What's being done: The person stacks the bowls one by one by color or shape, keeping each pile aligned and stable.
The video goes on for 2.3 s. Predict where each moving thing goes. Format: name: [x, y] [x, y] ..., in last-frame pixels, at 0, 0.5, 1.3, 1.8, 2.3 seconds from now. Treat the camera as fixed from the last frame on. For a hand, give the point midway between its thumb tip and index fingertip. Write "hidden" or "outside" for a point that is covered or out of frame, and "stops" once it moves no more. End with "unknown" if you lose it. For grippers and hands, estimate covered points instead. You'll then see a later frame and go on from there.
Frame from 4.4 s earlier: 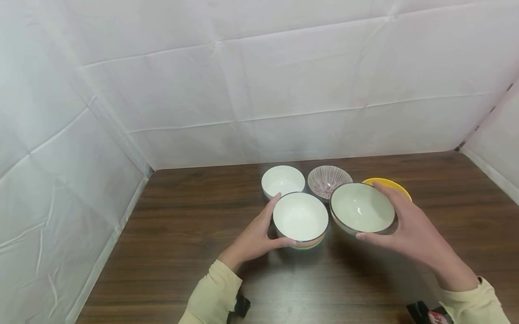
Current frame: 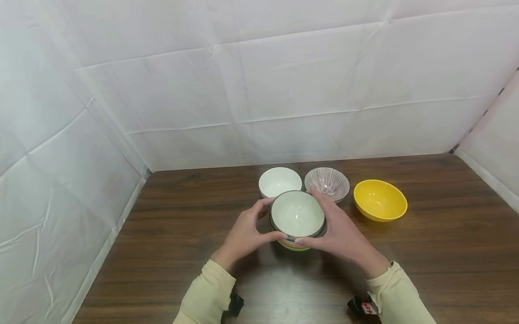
right hand: [304, 211] [310, 203] [336, 187] [347, 183] [358, 181]

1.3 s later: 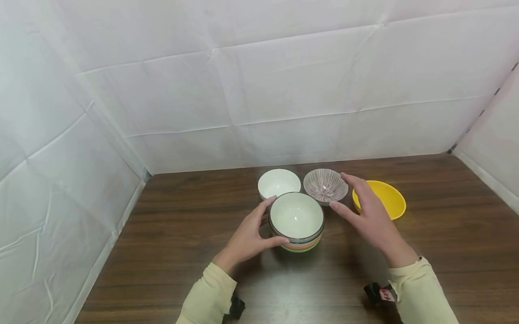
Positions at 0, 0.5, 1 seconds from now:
right hand: [335, 188] [346, 184] [357, 182]

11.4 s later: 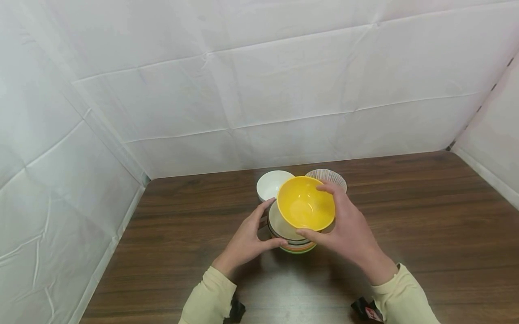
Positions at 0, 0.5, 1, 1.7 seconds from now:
yellow bowl: [306, 204] [303, 207] [300, 211] [297, 214]
right hand: [310, 208] [308, 211] [304, 213] [300, 216]

